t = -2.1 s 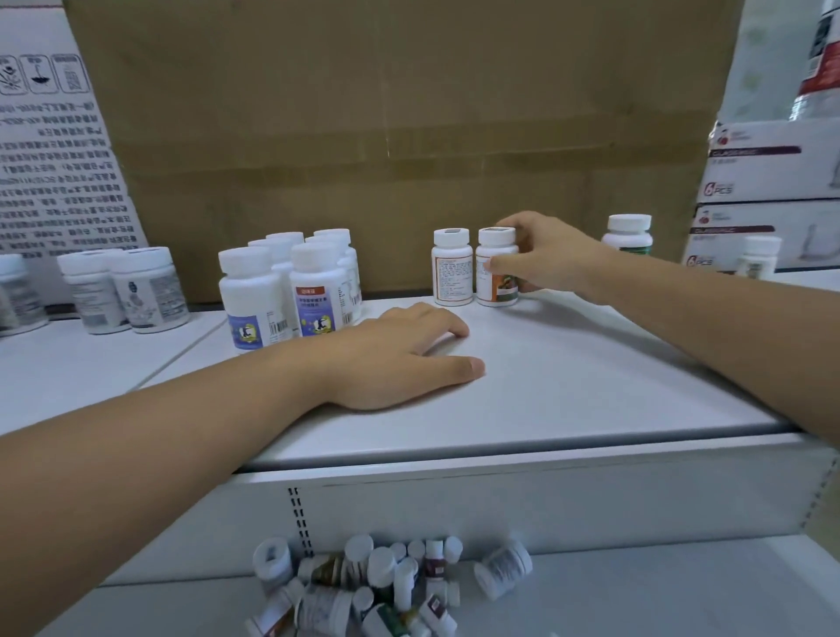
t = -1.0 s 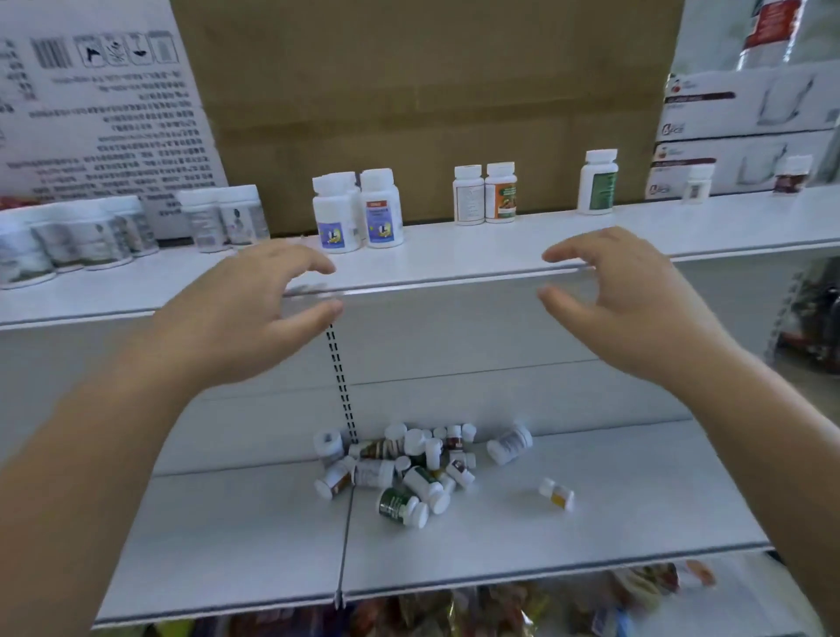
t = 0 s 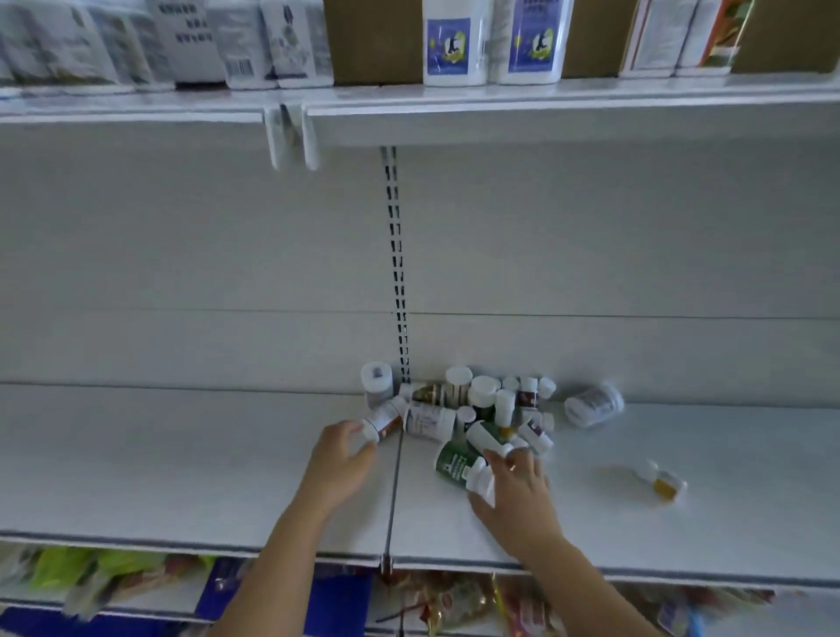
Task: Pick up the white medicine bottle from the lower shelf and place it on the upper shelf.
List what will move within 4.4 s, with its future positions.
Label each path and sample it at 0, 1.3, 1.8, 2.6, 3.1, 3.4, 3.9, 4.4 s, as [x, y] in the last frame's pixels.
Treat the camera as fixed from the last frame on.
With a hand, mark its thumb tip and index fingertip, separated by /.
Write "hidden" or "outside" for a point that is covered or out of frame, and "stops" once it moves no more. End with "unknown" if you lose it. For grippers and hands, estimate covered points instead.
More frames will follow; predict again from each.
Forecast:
white bottle with orange label: [382, 419] [338, 312] outside [682, 22] [678, 24] [683, 12] stops
white bottle with green label: [463, 469] [785, 345] hidden outside outside outside outside outside
right hand: [470, 488]/[483, 447] [813, 266]/[708, 250] unknown

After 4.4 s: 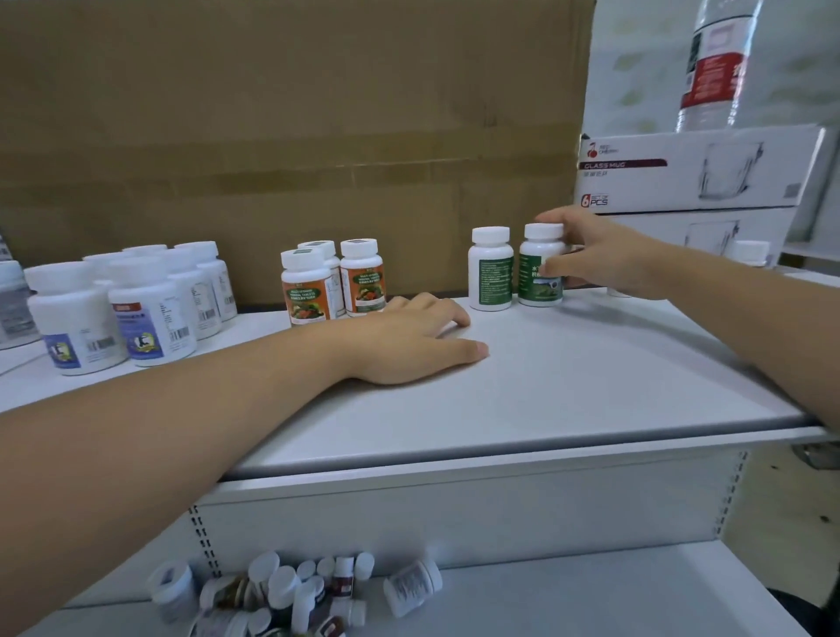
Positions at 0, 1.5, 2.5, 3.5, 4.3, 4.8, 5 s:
white bottle with green label: [541, 264] [520, 272] stops
white jar with grey printed label: [173, 591] [173, 591] [167, 587] outside outside outside outside
white jar with grey printed label: [220, 625] [220, 625] [202, 632] outside outside outside outside
left hand: [486, 343]/[472, 323] outside [175, 597]/[174, 577] unknown
right hand: [541, 277]/[530, 231] outside outside/[219, 601] outside outside outside outside

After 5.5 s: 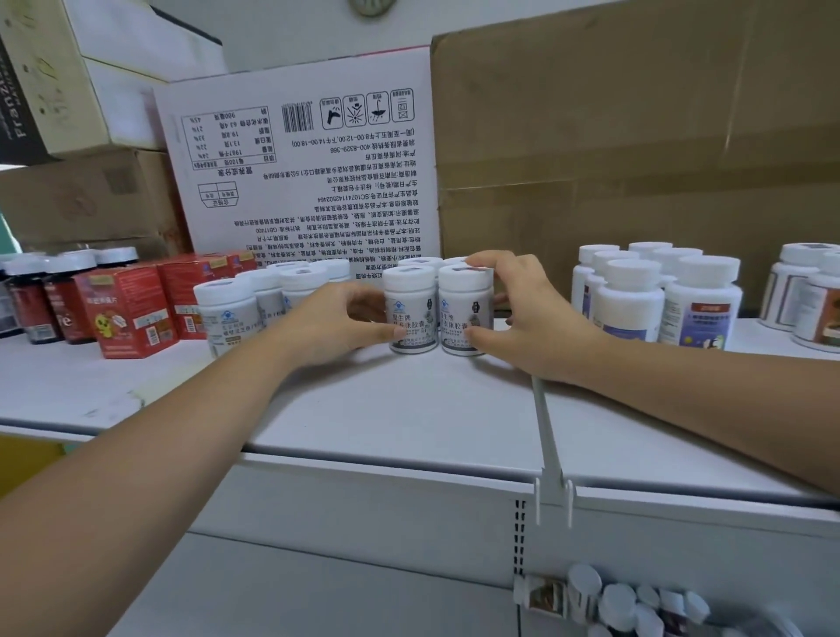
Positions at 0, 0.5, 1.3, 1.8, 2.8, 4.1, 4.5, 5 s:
white bottle with orange label: [542, 594] [542, 594] [542, 594] [542, 594] outside outside outside outside
left hand: [403, 334]/[403, 313] [375, 364]/[361, 337] outside outside/[525, 626] [590, 634]/[576, 615] outside outside outside
right hand: [464, 330]/[464, 260] [513, 399]/[513, 323] outside outside outside outside outside outside

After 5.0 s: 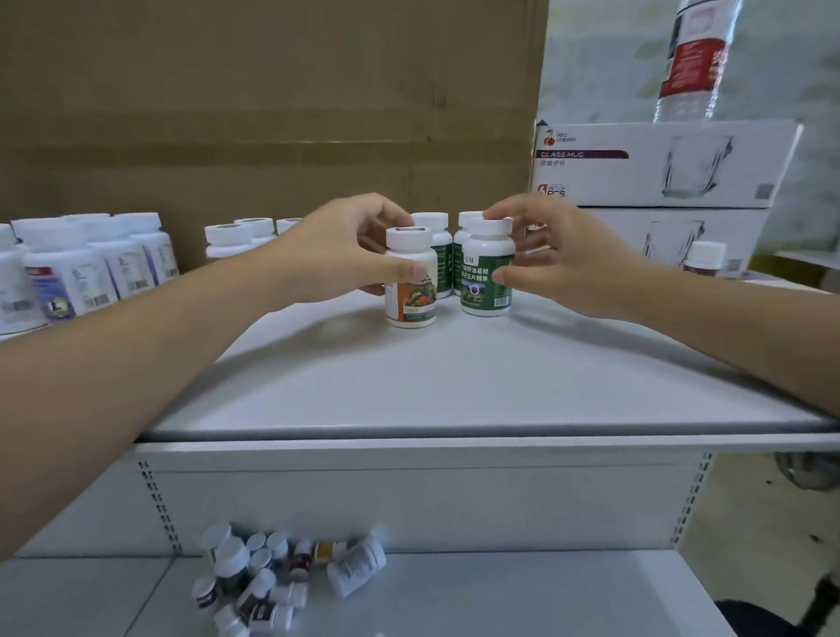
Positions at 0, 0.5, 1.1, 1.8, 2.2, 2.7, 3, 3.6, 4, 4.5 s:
white bottle with orange label: [411, 276] [309, 260] [285, 268] stops
small bottle with maroon label: [206, 594] [206, 594] [206, 594] [206, 594] [206, 594] [206, 594] [203, 589] outside outside [602, 311]
small bottle with yellow label: [231, 624] [231, 624] [231, 624] [231, 624] [231, 624] [231, 624] [225, 628] outside [307, 610] [702, 267]
left hand: [419, 276]/[414, 239] [324, 250]/[320, 214] [293, 252]/[289, 215] outside outside outside/[112, 626] [210, 599]/[211, 578] outside outside/[46, 519] [621, 304]/[614, 282]
right hand: [493, 275]/[484, 222] [437, 297]/[423, 271] [357, 358]/[332, 345] [203, 485]/[237, 412] outside outside outside/[229, 616] [173, 633]/outside [234, 604]/[261, 566] [686, 259]/[669, 252]

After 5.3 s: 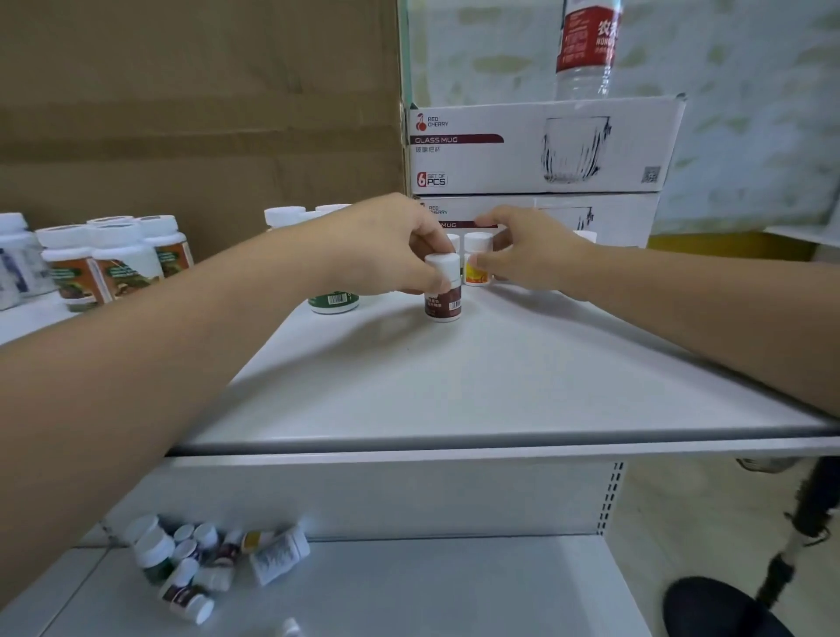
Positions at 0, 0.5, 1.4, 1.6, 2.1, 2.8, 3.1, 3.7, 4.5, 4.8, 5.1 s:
small bottle with maroon label: [442, 286] [540, 270] [609, 257] stops
small bottle with maroon label: [188, 603] [188, 603] [188, 603] [188, 603] [188, 603] [188, 603] [188, 603] [192, 611] outside outside outside
small bottle with yellow label: [289, 629] [289, 629] [289, 629] [289, 629] [289, 629] [289, 629] [289, 629] outside outside outside outside
left hand: [447, 283]/[458, 269] [554, 264]/[556, 247] [612, 254]/[616, 237] [624, 234]/[613, 200] [404, 312]/[405, 298] outside outside [185, 615]/[198, 587] outside outside outside
right hand: [467, 256]/[473, 225] [652, 305]/[629, 300] [670, 309]/[636, 307] [672, 308]/[638, 304] [620, 320]/[596, 296] outside outside outside/[289, 633] outside outside outside

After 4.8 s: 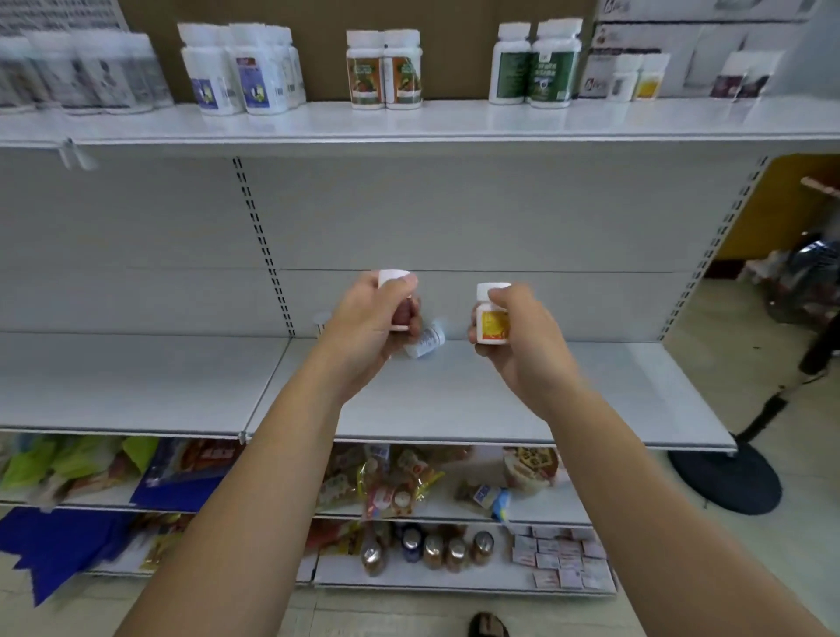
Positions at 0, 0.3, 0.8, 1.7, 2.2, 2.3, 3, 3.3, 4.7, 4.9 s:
small bottle with maroon label: [395, 301] [531, 184] [696, 63] [658, 81] [766, 79] [771, 80] [760, 77] [773, 71] hidden hidden
small bottle with yellow label: [492, 314] [622, 209] [797, 30] [674, 75] [677, 89] [677, 89] [677, 89] [677, 89] hidden hidden
left hand: [407, 282]/[409, 290] [551, 164]/[552, 157] [711, 53]/[706, 41] [656, 84]/[654, 77] [779, 68]/[776, 58] [780, 70]/[778, 60] [763, 69]/[761, 52] [748, 66]/[724, 52] [282, 365]/[282, 351] [298, 345]/[293, 333]
right hand: [487, 293]/[479, 302] [635, 199]/[593, 189] [784, 23]/[783, 12] [664, 85]/[683, 51] [826, 101]/[790, 105] [831, 97]/[790, 103] [819, 102]/[785, 111] [822, 96]/[791, 97] [392, 361]/[395, 350] [359, 341]/[361, 334]

